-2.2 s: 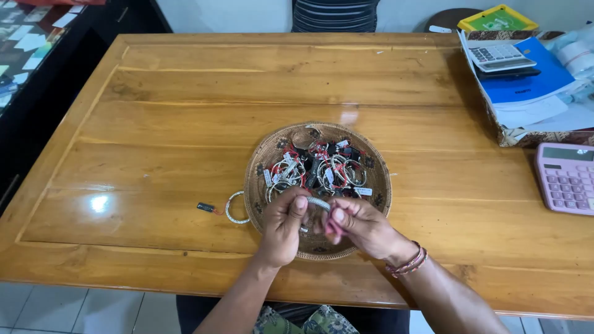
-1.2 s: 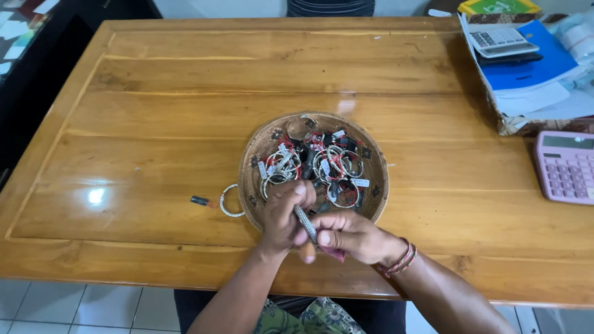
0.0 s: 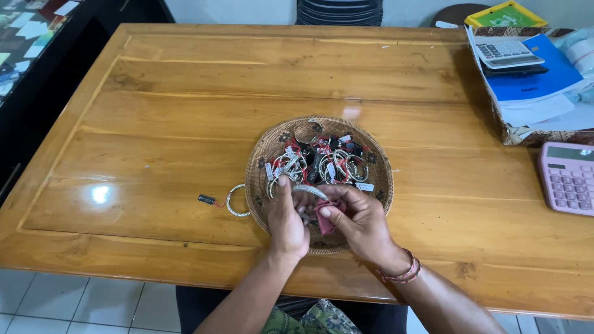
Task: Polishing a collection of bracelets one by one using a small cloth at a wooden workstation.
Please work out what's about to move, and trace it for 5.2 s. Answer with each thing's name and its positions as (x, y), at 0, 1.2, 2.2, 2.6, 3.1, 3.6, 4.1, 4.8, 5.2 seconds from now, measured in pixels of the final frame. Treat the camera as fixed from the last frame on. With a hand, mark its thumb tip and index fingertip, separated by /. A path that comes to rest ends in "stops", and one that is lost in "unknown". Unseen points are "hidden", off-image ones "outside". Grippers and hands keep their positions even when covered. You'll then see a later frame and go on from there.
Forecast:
thick woven silver cuff bracelet: (308, 197) (354, 199) (302, 182) (301, 178) (295, 186) (303, 189) (304, 192) (303, 194) (314, 194)
small pink polishing cloth: (326, 216) (354, 232) (309, 200) (313, 199) (338, 202) (317, 209) (328, 198) (339, 203) (328, 214)
left hand: (278, 178)/(300, 203) (346, 201)/(328, 221) (302, 195)/(307, 207) (300, 192)/(307, 205) (305, 206)/(309, 196) (316, 218)/(315, 226) (321, 225)/(321, 228) (308, 219)/(310, 216) (321, 228)/(320, 226)
right hand: (321, 211)/(319, 193) (351, 233)/(359, 234) (297, 192)/(294, 218) (304, 203)/(302, 214) (340, 201)/(329, 198) (312, 207)/(310, 210) (322, 200)/(321, 218) (354, 202)/(334, 216) (332, 213)/(334, 215)

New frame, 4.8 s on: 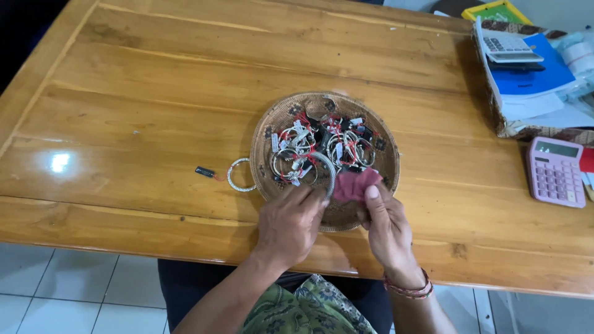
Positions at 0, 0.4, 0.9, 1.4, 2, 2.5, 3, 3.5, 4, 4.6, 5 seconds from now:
thick woven silver cuff bracelet: (318, 174) (328, 175) (324, 177) (336, 182) (331, 198) (340, 209) (323, 199) (324, 204) (313, 185) (323, 198) (327, 202)
small pink polishing cloth: (355, 185) (341, 196) (343, 191) (337, 190) (348, 197) (344, 193) (349, 203) (327, 185) (371, 187) (351, 220) (361, 213)
left hand: (323, 200)/(324, 197) (337, 209)/(332, 208) (339, 211)/(336, 212) (337, 216)/(340, 222) (321, 204)/(329, 224) (320, 203)/(323, 225) (306, 195)/(309, 218) (309, 186)/(316, 211) (290, 177)/(306, 193) (308, 195)/(319, 205) (306, 192)/(320, 208)
right hand: (372, 185)/(349, 198) (346, 195)/(347, 197) (347, 181)/(344, 205) (342, 184)/(330, 195) (337, 199)/(327, 184) (335, 201)/(329, 190) (341, 206)/(325, 189) (331, 196)/(323, 197) (385, 172)/(367, 187) (340, 198)/(330, 194) (337, 209)/(344, 213)

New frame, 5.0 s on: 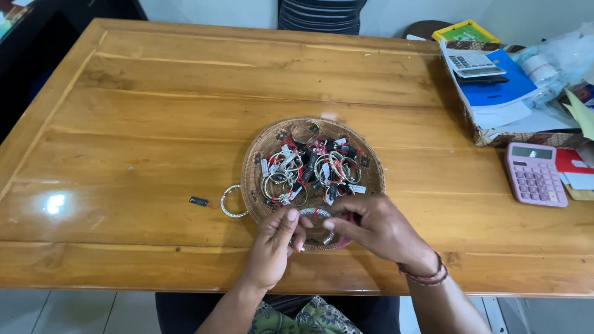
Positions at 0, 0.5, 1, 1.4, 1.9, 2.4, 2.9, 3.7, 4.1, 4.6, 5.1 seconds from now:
thick woven silver cuff bracelet: (315, 221) (317, 222) (312, 210) (310, 205) (306, 210) (311, 210) (317, 217) (318, 232) (319, 228) (311, 218) (303, 215)
small pink polishing cloth: (346, 229) (347, 237) (354, 203) (327, 217) (323, 224) (329, 219) (327, 214) (324, 221) (325, 215) (328, 227) (327, 236)
left hand: (294, 214)/(309, 228) (303, 215)/(302, 201) (295, 200)/(309, 219) (288, 196)/(304, 215) (289, 201)/(302, 223) (301, 206)/(308, 229) (310, 216)/(317, 234) (309, 219)/(318, 235) (311, 209)/(318, 233) (289, 203)/(299, 226) (282, 199)/(290, 229)
right hand: (323, 227)/(331, 231) (325, 226)/(348, 234) (358, 185)/(344, 189) (329, 216)/(323, 209) (323, 222)/(315, 222) (333, 213)/(324, 231) (326, 210)/(328, 236) (316, 218)/(318, 237) (316, 213)/(317, 232) (324, 217)/(319, 241) (321, 238)/(303, 239)

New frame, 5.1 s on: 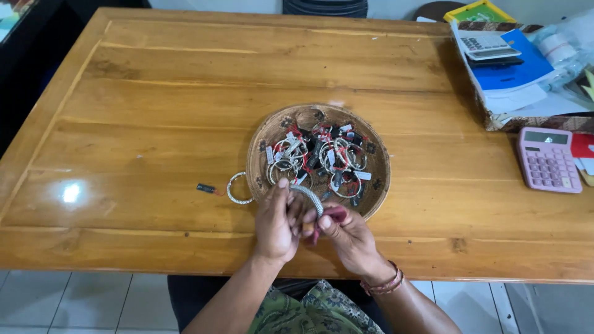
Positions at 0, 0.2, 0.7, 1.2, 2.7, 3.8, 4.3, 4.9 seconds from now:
thick woven silver cuff bracelet: (306, 199) (310, 201) (313, 218) (305, 211) (314, 213) (310, 190) (311, 200) (310, 201)
small pink polishing cloth: (329, 219) (339, 212) (332, 230) (339, 213) (323, 237) (302, 217) (297, 229) (302, 231)
left hand: (285, 183)/(293, 213) (285, 187)/(293, 215) (303, 202)/(300, 226) (282, 186)/(282, 213) (314, 210)/(302, 229) (288, 185)/(300, 193) (302, 195)/(307, 210) (297, 197)/(302, 207)
right hand: (324, 221)/(307, 222) (343, 197)/(328, 224) (320, 228)/(313, 242) (352, 191)/(324, 208) (321, 216)/(331, 249) (313, 220)/(312, 225) (292, 236)/(298, 247) (295, 236)/(303, 247)

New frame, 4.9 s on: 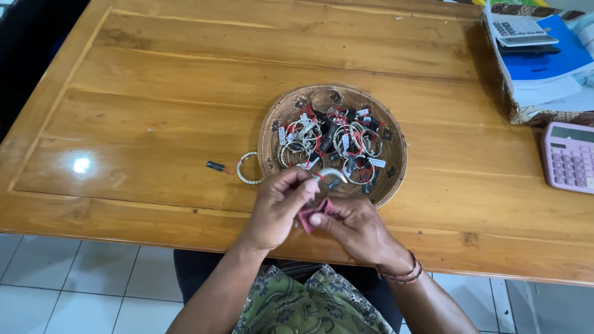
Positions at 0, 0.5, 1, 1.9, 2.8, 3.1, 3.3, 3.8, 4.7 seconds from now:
thick woven silver cuff bracelet: (325, 184) (311, 183) (313, 174) (319, 169) (316, 167) (325, 177) (331, 183) (333, 188) (342, 193)
small pink polishing cloth: (315, 214) (360, 197) (311, 215) (323, 197) (346, 188) (340, 182) (341, 186) (357, 172) (355, 193)
left hand: (310, 179)/(315, 189) (296, 173)/(301, 185) (308, 177)/(304, 196) (308, 165)/(314, 182) (306, 183)/(311, 181) (329, 203)/(328, 199) (326, 205)/(329, 202) (332, 210)/(339, 211) (340, 216)/(345, 220)
right hand: (308, 218)/(315, 231) (360, 195)/(371, 190) (308, 215)/(310, 209) (322, 204)/(323, 191) (353, 190)/(350, 175) (337, 197)/(333, 195) (338, 192)/(328, 196) (347, 180)/(346, 193) (351, 187)/(348, 189)

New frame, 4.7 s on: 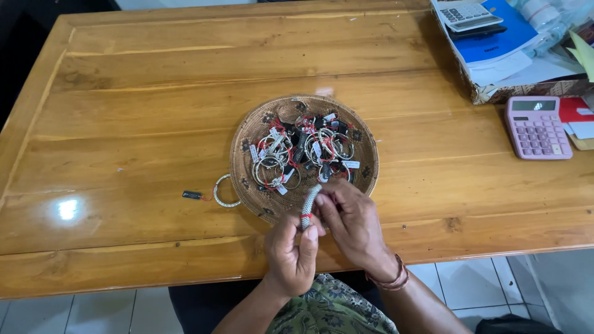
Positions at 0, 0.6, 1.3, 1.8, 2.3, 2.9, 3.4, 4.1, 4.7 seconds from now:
thick woven silver cuff bracelet: (311, 205) (337, 219) (335, 218) (304, 208) (305, 209) (301, 215) (312, 218) (312, 223) (316, 222)
small pink polishing cloth: (325, 202) (329, 205) (329, 202) (314, 187) (308, 182) (291, 202) (313, 204) (314, 214) (321, 214)
left hand: (310, 229)/(318, 232) (330, 241)/(328, 241) (325, 240)/(327, 244) (301, 214)/(294, 182) (298, 216)/(304, 223) (298, 213)/(309, 215) (306, 218)/(312, 229) (304, 220)/(308, 230) (292, 214)/(305, 224)
right hand: (320, 197)/(318, 199) (333, 176)/(323, 207) (330, 178)/(315, 191) (322, 200)/(311, 181) (313, 192)/(305, 176) (313, 221)/(290, 192) (317, 206)/(312, 192) (316, 210)/(304, 193) (324, 199)/(312, 186)

